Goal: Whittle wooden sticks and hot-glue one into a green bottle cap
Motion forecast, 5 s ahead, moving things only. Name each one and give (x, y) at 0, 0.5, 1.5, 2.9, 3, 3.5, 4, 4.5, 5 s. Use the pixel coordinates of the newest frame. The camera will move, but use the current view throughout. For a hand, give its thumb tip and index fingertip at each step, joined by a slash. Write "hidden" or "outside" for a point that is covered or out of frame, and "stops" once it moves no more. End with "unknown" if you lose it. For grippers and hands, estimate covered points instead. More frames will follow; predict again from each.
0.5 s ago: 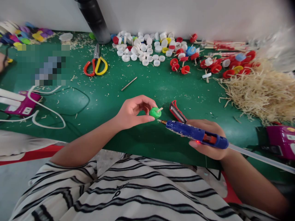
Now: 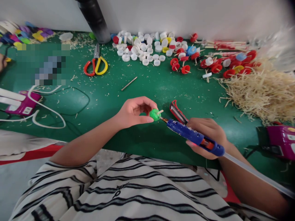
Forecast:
green bottle cap with short stick: (155, 115) (154, 114) (154, 113) (152, 113) (153, 113) (154, 117) (152, 117) (152, 119) (151, 120)
blue hot glue gun: (195, 136) (194, 136) (182, 142) (183, 144) (186, 143) (187, 141) (189, 142) (190, 143) (190, 144)
left hand: (154, 123)/(155, 111) (151, 122)/(154, 109) (151, 118)/(155, 107) (149, 118)/(154, 107) (150, 119)/(154, 108) (150, 124)/(154, 110) (149, 125)/(154, 111) (149, 128)/(154, 113) (148, 129)/(154, 114)
right hand: (186, 141)/(185, 137) (185, 142)/(185, 135) (183, 137)/(176, 134) (183, 137)/(173, 134) (183, 139)/(173, 134) (180, 142)/(176, 135) (181, 142)/(176, 135) (185, 144)/(177, 137) (186, 144)/(177, 138)

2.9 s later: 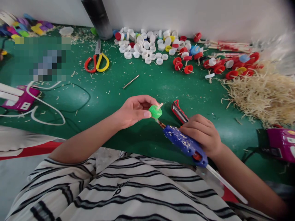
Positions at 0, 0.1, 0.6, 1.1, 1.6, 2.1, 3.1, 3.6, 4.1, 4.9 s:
green bottle cap with short stick: (155, 112) (156, 112) (156, 116) (155, 116) (154, 118) (154, 119) (156, 113) (155, 113) (153, 113) (154, 117)
blue hot glue gun: (185, 144) (189, 143) (190, 141) (192, 142) (192, 143) (193, 145) (192, 137) (194, 134) (198, 132) (212, 121)
left hand: (153, 117)/(157, 106) (153, 118)/(157, 107) (153, 123)/(157, 109) (151, 124)/(157, 110) (152, 127)/(157, 113) (150, 128)/(156, 113) (151, 125)/(155, 107) (151, 125)/(155, 107) (149, 125)/(153, 107) (150, 130)/(154, 112)
right hand: (186, 137)/(175, 134) (185, 140)/(175, 134) (182, 142)/(178, 135) (183, 142)/(179, 135) (188, 144)/(179, 137) (189, 144)/(179, 138) (183, 138)/(181, 134) (183, 137)/(182, 134) (183, 135)/(186, 133) (190, 127)/(190, 124)

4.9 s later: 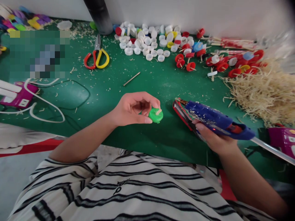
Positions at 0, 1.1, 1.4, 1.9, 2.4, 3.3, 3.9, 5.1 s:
green bottle cap with short stick: (156, 115) (160, 113) (160, 113) (155, 102) (159, 113) (163, 117) (161, 112) (163, 116)
blue hot glue gun: (214, 120) (202, 123) (201, 124) (207, 123) (204, 122) (199, 117) (207, 114) (199, 114)
left hand: (151, 128)/(155, 110) (158, 127)/(157, 109) (157, 125)/(159, 108) (154, 114)/(153, 96) (156, 122)/(159, 108) (159, 122)/(161, 118) (157, 116)/(158, 113) (160, 119)/(160, 120)
right hand: (192, 126)/(192, 122) (183, 130)/(186, 127) (183, 131)/(186, 129) (186, 130)/(187, 128) (185, 130)/(186, 129) (190, 125)/(186, 127) (196, 121)/(191, 123) (189, 122)/(186, 124)

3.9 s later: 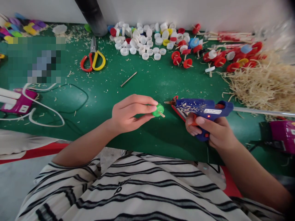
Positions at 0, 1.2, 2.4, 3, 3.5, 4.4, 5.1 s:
green bottle cap with short stick: (159, 110) (161, 115) (157, 108) (173, 70) (231, 28) (202, 56) (202, 56)
blue hot glue gun: (205, 110) (197, 111) (210, 102) (236, 96) (237, 96) (235, 99) (230, 100)
left hand: (155, 115)/(155, 112) (158, 118)/(157, 119) (156, 114)/(155, 107) (171, 75)/(170, 66) (218, 39)/(226, 29) (197, 51)/(205, 41) (192, 53)/(200, 47)
right hand: (194, 118)/(189, 121) (187, 120)/(185, 122) (209, 107)/(201, 117) (228, 101)/(215, 112) (227, 103)/(212, 112) (227, 104)/(210, 113) (219, 105)/(207, 112)

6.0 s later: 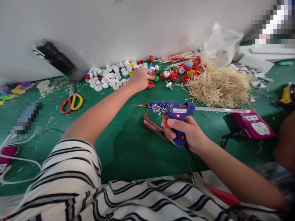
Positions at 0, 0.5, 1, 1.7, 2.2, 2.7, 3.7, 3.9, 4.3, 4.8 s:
blue hot glue gun: (175, 112) (175, 112) (169, 116) (174, 108) (173, 109) (191, 124) (216, 137) (215, 134) (214, 136) (207, 137)
long wooden stick: hidden hidden hidden hidden hidden hidden hidden hidden (167, 59) (127, 94)
left hand: (146, 79)/(153, 81) (138, 72)/(141, 73) (117, 78)/(118, 77) (116, 91)/(119, 90) (113, 92)/(116, 92) unknown
right hand: (165, 119)/(164, 125) (165, 119)/(165, 125) (161, 122)/(161, 127) (167, 113)/(167, 118) (167, 115)/(166, 118) (198, 124)/(189, 117) (220, 146)/(212, 133) (219, 145)/(213, 132) (219, 145)/(213, 132) (219, 144)/(211, 134)

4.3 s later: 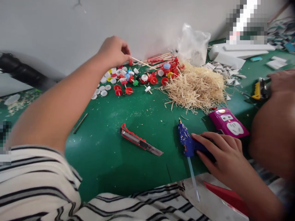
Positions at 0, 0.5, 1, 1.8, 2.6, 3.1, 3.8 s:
blue hot glue gun: (189, 143) (184, 143) (151, 159) stops
long wooden stick: (142, 63) (102, 104) (87, 128) (91, 135) (105, 143) (113, 146) (116, 145)
left hand: (132, 56)/(123, 57) (78, 117)/(77, 114) (75, 138)/(68, 142) (73, 144)/(65, 148) (84, 130)/(88, 127) (91, 133)/(94, 132) (91, 131)/(95, 130)
right hand: (199, 149)/(192, 136) (198, 148)/(191, 137) (146, 163)/(137, 153) (114, 141)/(106, 126) (110, 151)/(108, 144) (113, 152)/(111, 147) (110, 150)/(108, 146)

